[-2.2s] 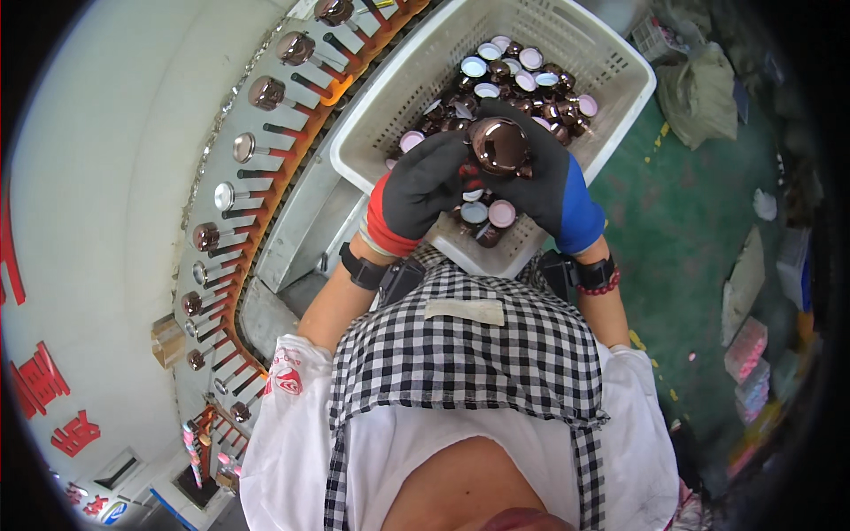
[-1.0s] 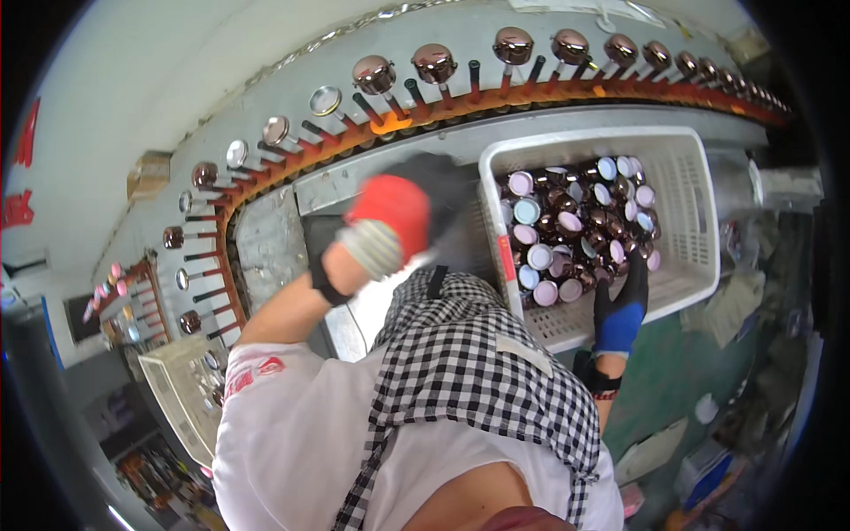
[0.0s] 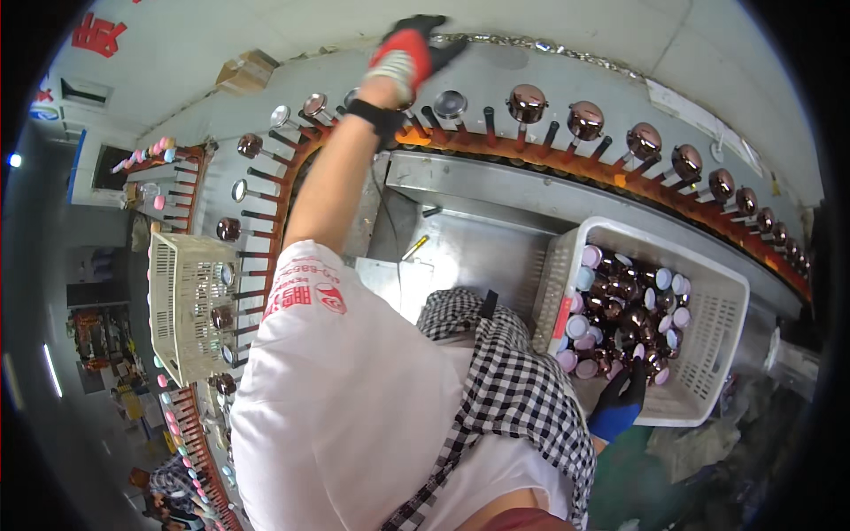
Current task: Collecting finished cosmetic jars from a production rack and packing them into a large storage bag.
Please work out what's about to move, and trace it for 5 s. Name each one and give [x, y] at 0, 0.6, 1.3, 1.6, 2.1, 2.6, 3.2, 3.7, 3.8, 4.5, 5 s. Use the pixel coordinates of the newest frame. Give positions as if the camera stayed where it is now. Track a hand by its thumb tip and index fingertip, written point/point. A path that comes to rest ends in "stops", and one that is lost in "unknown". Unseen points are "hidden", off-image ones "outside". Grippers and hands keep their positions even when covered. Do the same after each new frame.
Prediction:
left hand: [466, 47]/[442, 20] [532, 159]/[527, 137] [584, 279]/[608, 257] [637, 141]/[636, 119] [685, 162]/[688, 135] [720, 201]/[737, 165] [655, 180]/[656, 164] [604, 199]/[606, 193] [617, 313]/[639, 300] [718, 236]/[739, 206] [698, 298]/[727, 277]

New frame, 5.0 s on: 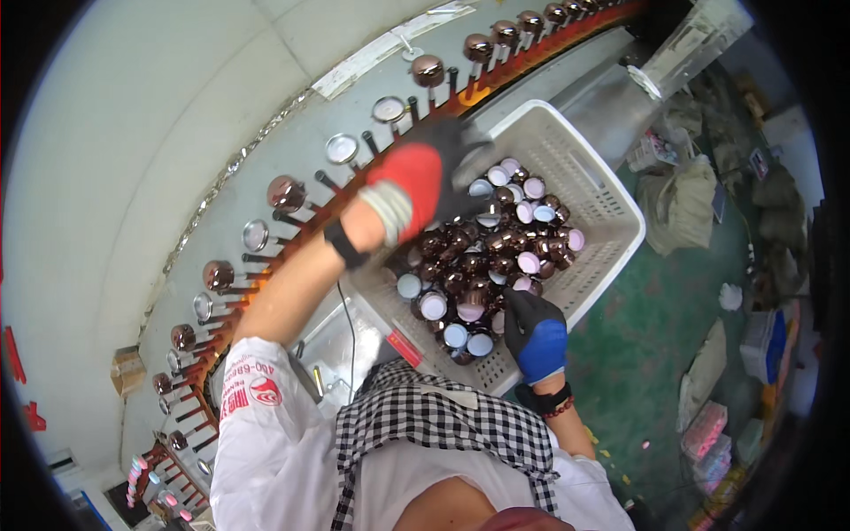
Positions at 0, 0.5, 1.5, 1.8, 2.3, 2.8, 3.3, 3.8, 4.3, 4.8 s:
white perforated plastic basket: [494, 252] [500, 245] [505, 249] [493, 260] [489, 266] [518, 256] [512, 251] [514, 244] [511, 242] [514, 234]
left hand: [481, 191]/[484, 140] [455, 76]/[434, 68] [515, 237]/[522, 212] [388, 231]/[380, 200] [394, 229]/[378, 215] [442, 213]/[429, 201] [416, 220]/[403, 211] [426, 220]/[408, 202] [420, 221]/[405, 208] [419, 222]/[406, 208]
right hand: [513, 311]/[511, 292] [511, 314]/[511, 293] [508, 315]/[507, 297] [511, 305]/[508, 285] [511, 303]/[508, 286] [473, 188]/[473, 137] [421, 226]/[408, 202] [469, 151]/[468, 136] [502, 103]/[495, 96] [533, 82]/[532, 69]

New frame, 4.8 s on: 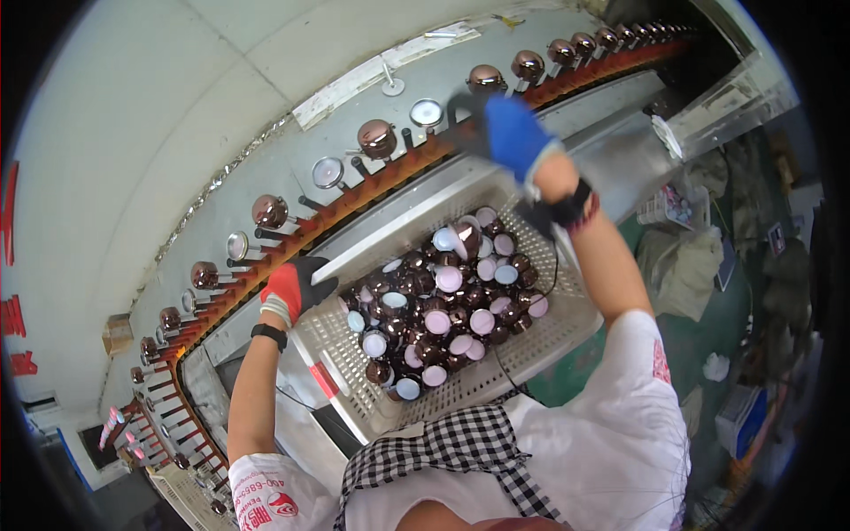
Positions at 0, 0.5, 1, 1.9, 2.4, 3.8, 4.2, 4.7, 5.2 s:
white perforated plastic basket: [441, 299] [445, 303] [434, 300] [428, 324] [397, 344] [429, 321] [441, 322] [442, 321] [452, 328]
left hand: [333, 283]/[328, 266] [335, 285]/[329, 266] [329, 289]/[321, 270] [335, 276]/[333, 252] [330, 296]/[331, 259] [362, 155]/[347, 107] [394, 306]/[425, 264] [389, 234]/[399, 204] [440, 128]/[428, 113]
right hand: [448, 130]/[452, 112] [471, 180]/[476, 164] [484, 67]/[488, 70] [456, 373]/[445, 350] [456, 328]/[454, 310] [483, 348]/[483, 330] [485, 355]/[487, 337] [475, 350]/[479, 333] [479, 355]/[484, 336]

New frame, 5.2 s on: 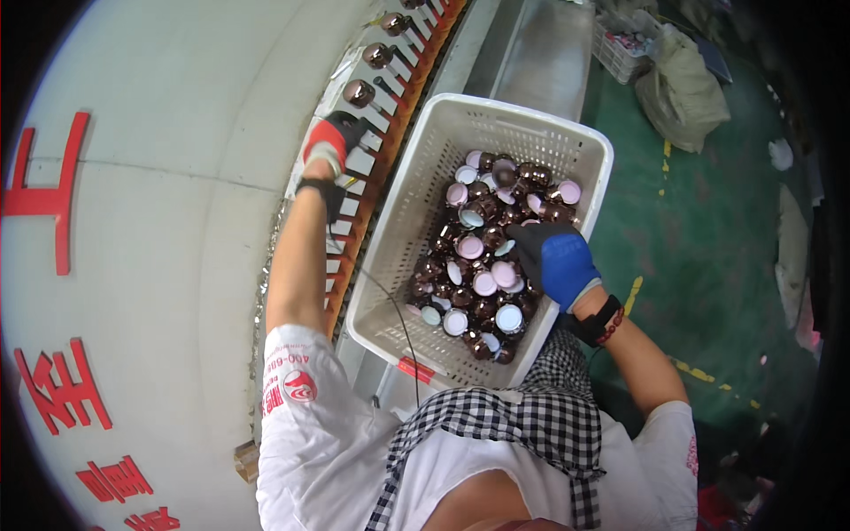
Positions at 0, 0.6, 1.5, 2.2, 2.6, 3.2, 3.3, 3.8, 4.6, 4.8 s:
white perforated plastic basket: [483, 246] [466, 244] [464, 261] [464, 279] [479, 254] [471, 265] [467, 269] [465, 267] [471, 257] [473, 251]
left hand: [365, 124]/[352, 123] [351, 103]/[327, 90] [366, 310]/[352, 280] [365, 296]/[351, 282] [377, 324]/[349, 313] [380, 321]/[360, 307] [378, 324]/[360, 311] [378, 326]/[359, 311] [373, 329]/[357, 316] [374, 321]/[360, 309]
right hand: [525, 251]/[515, 231] [509, 254]/[501, 234] [510, 287]/[491, 273] [494, 293]/[471, 269] [307, 257]/[294, 244] [327, 200]/[328, 193] [366, 225]/[365, 218] [363, 187]/[361, 177] [346, 116]/[344, 100] [370, 63]/[373, 55]

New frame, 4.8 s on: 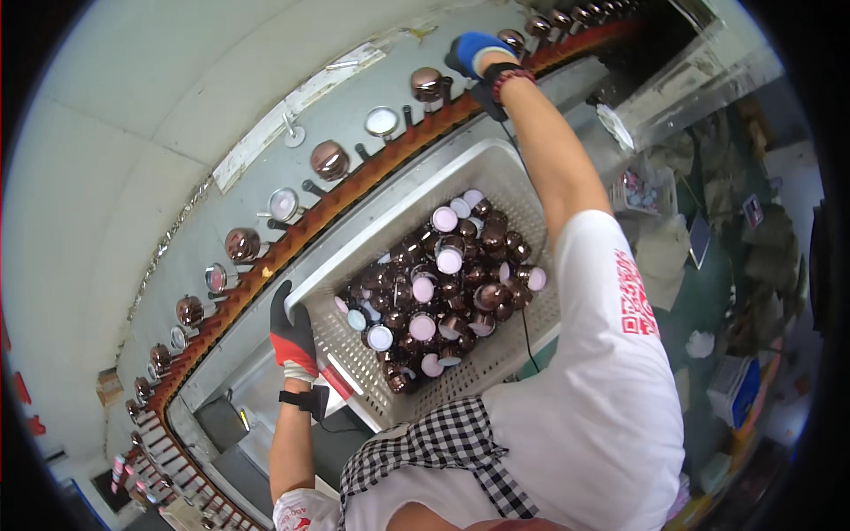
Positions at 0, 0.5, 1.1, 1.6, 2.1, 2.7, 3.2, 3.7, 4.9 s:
white perforated plastic basket: [428, 285] [428, 287] [430, 287] [431, 287] [425, 305] [440, 309] [438, 312] [443, 317] [447, 319]
left hand: [296, 306]/[286, 286] [286, 303]/[276, 283] [301, 306]/[267, 285] [355, 381]/[330, 376] [377, 411]/[344, 389] [361, 398]/[344, 383] [351, 403]/[339, 390] [340, 402]/[331, 386] [227, 260]/[224, 241]
right hand: [449, 59]/[453, 53] [425, 183]/[427, 180] [500, 263]/[493, 248] [385, 60]/[380, 64] [412, 156]/[406, 146] [353, 270]/[338, 251] [319, 230]/[305, 204] [305, 126]/[305, 96] [377, 184]/[366, 137]

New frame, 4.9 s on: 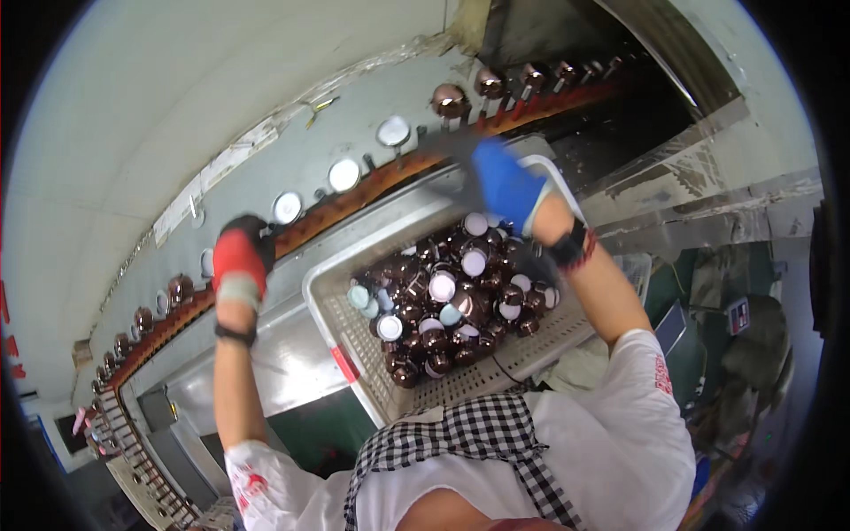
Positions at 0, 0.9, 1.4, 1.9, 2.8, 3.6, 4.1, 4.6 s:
white perforated plastic basket: [445, 292] [445, 292] [445, 292] [447, 296] [458, 298] [443, 296] [422, 299] [400, 291]
left hand: [266, 237]/[263, 219] [429, 265]/[427, 235] [416, 126]/[402, 119] [417, 244]/[408, 201] [421, 235]/[417, 218] [403, 238]/[396, 221] [394, 230]/[384, 216] [387, 218]/[372, 204]
right hand: [426, 185]/[418, 144] [508, 175]/[503, 157] [529, 146]/[522, 137] [527, 94]/[526, 85] [578, 65]/[583, 70] [532, 144]/[535, 135] [565, 73]/[563, 73] [479, 59]/[481, 60]

